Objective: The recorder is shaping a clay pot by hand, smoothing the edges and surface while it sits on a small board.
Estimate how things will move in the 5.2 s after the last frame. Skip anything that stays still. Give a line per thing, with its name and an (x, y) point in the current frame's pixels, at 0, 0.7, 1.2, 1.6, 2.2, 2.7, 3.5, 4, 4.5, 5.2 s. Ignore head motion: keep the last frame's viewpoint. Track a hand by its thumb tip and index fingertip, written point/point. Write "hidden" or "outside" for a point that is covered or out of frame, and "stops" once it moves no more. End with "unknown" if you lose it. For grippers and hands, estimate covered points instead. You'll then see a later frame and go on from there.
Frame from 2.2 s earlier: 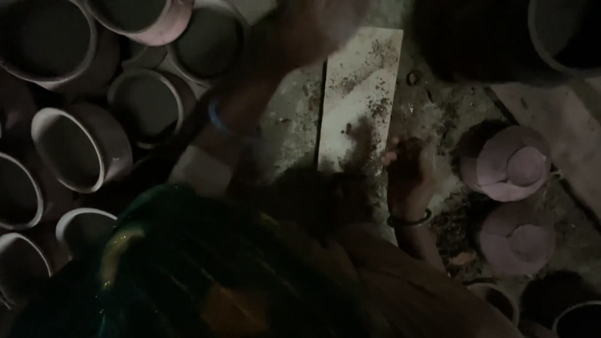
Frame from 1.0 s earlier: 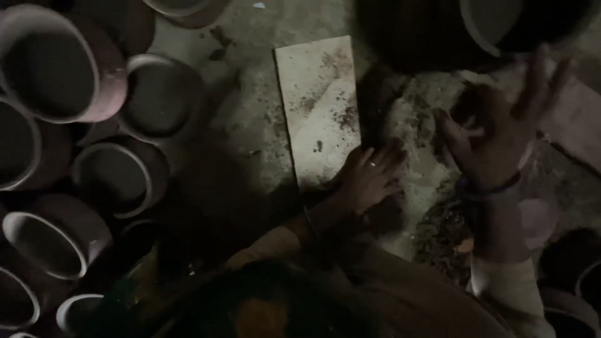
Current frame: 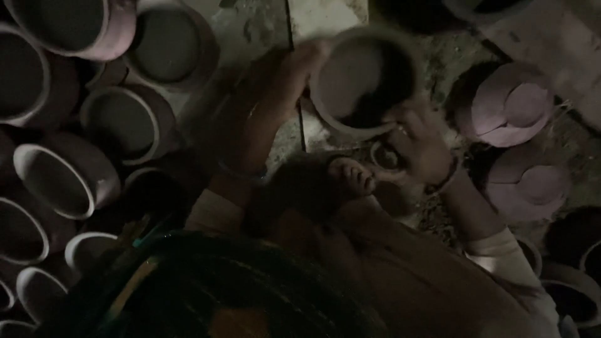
shallow clay pot: (364, 82) (347, 101) (349, 100) (347, 101) (343, 102) (353, 109) (352, 106) (358, 83) (361, 93) (358, 91)
metal ring scraper: (386, 156) (372, 157) (409, 125) (341, 48) (386, 144) (412, 101) (337, 73) (401, 125) (337, 53) (395, 131)
left hand: (313, 54)/(327, 45) (334, 71)/(328, 72) (323, 69)/(316, 58) (321, 142)/(319, 129) (351, 154)/(348, 142) (343, 145)/(343, 136) (343, 142)/(340, 138) (377, 118)/(373, 110) (332, 132)/(325, 121) (367, 126)/(367, 115)
right hand: (370, 161)/(390, 133) (355, 169)/(369, 145) (402, 124)/(401, 99) (338, 59)/(329, 31) (374, 138)/(388, 116) (404, 99)/(406, 79) (340, 91)/(320, 83) (394, 121)/(404, 95) (339, 68)/(329, 47) (391, 125)/(402, 101)

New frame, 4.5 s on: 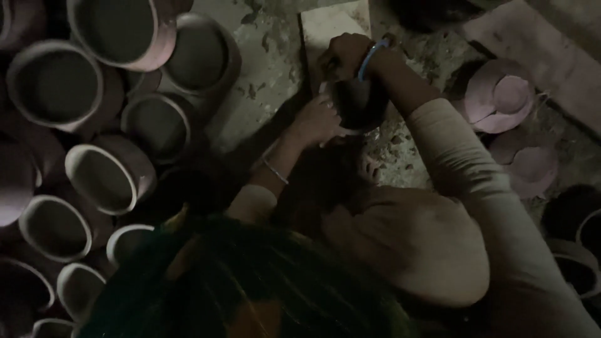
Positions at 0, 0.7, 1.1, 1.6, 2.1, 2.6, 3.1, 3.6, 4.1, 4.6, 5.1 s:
shallow clay pot: (355, 96) (351, 94) (350, 103) (348, 107) (347, 98) (339, 99) (342, 95) (345, 95) (340, 103) (342, 99) (333, 95)
metal ring scraper: (330, 64) (390, 126) (389, 122) (388, 116) (387, 111) (369, 68) (374, 61) (394, 120) (386, 124) (379, 128) (372, 133)
left hand: (333, 135)/(325, 126) (365, 126)/(364, 116) (349, 144)/(340, 134) (347, 138)/(340, 136) (368, 148)/(357, 133) (345, 145)/(342, 121) (340, 134)/(330, 130) (360, 128)/(350, 125) (362, 155)/(340, 142) (358, 135)/(341, 138) (354, 123)/(353, 117)
right hand: (333, 76)/(322, 59) (386, 121)/(393, 98) (389, 78)/(385, 66) (313, 99)/(311, 99) (379, 107)/(382, 85) (353, 75)/(357, 44) (361, 69)/(356, 50) (392, 117)/(401, 97) (356, 63)/(345, 55) (341, 76)/(322, 63) (365, 138)/(375, 115)

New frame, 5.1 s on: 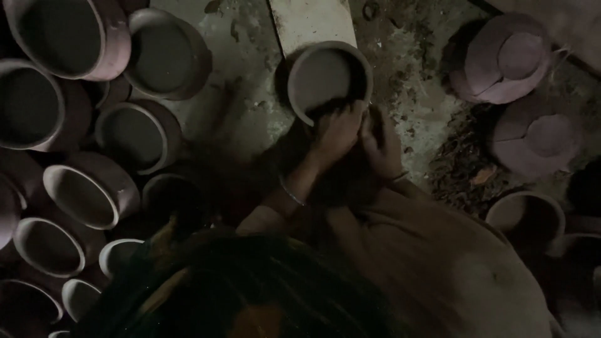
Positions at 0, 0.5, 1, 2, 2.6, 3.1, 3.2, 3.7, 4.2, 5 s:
shallow clay pot: (330, 84) (371, 105) (350, 89) (346, 87) (338, 94) (329, 95) (330, 94) (326, 79) (354, 91) (349, 82)
metal ring scraper: (375, 127) (378, 106) (383, 78) (360, 93) (395, 124) (351, 96) (361, 104) (329, 119) (349, 102) (392, 65)
left hand: (355, 115)/(353, 108) (359, 94)/(332, 114) (356, 98)/(337, 88) (362, 130)/(348, 76) (344, 98)/(342, 78) (319, 78)/(327, 79) (315, 77)/(322, 85) (290, 65)/(303, 63) (333, 84)/(325, 98) (355, 83)/(337, 67)
right hand: (367, 133)/(377, 106) (421, 55)/(394, 49) (373, 84)/(382, 56) (349, 109)/(358, 73) (389, 128)/(398, 102) (338, 112)/(349, 74) (347, 120)/(356, 86) (320, 126)/(321, 102) (367, 48)/(364, 34) (397, 69)/(392, 41)

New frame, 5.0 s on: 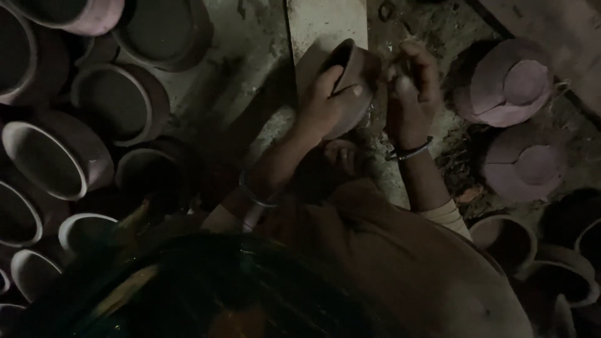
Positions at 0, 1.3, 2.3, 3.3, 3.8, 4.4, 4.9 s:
shallow clay pot: (352, 86) (351, 92) (327, 82) (327, 70) (328, 85) (340, 91) (333, 89)
metal ring scraper: (402, 77) (399, 131) (332, 115) hidden hidden (392, 102) (370, 78)
left hand: (358, 89)/(341, 68) (352, 106)/(343, 78) (294, 58)/(304, 63) (304, 60)/(309, 60) (315, 73)/(318, 86) (288, 71)/(309, 63) (284, 66)/(300, 66)
right hand: (408, 83)/(406, 52) (386, 134)/(393, 111) (331, 125)/(339, 96) (336, 78)/(347, 45) (341, 56)/(353, 24) (401, 95)/(394, 88) (356, 96)/(364, 57)

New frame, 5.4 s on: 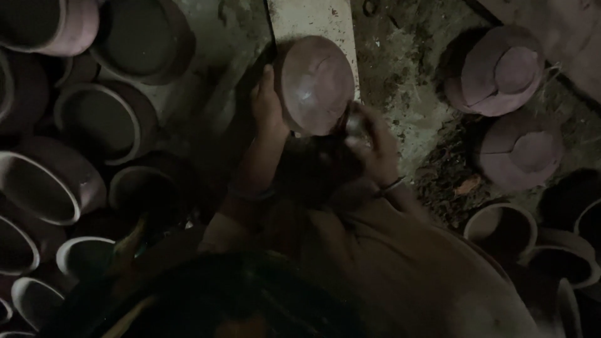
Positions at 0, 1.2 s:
shallow clay pot: (316, 84) (344, 115)
metal ring scraper: (357, 125) (400, 130)
left hand: (265, 67)/(284, 69) (287, 77)/(312, 76)
right hand: (347, 139)/(358, 105) (386, 133)/(406, 108)

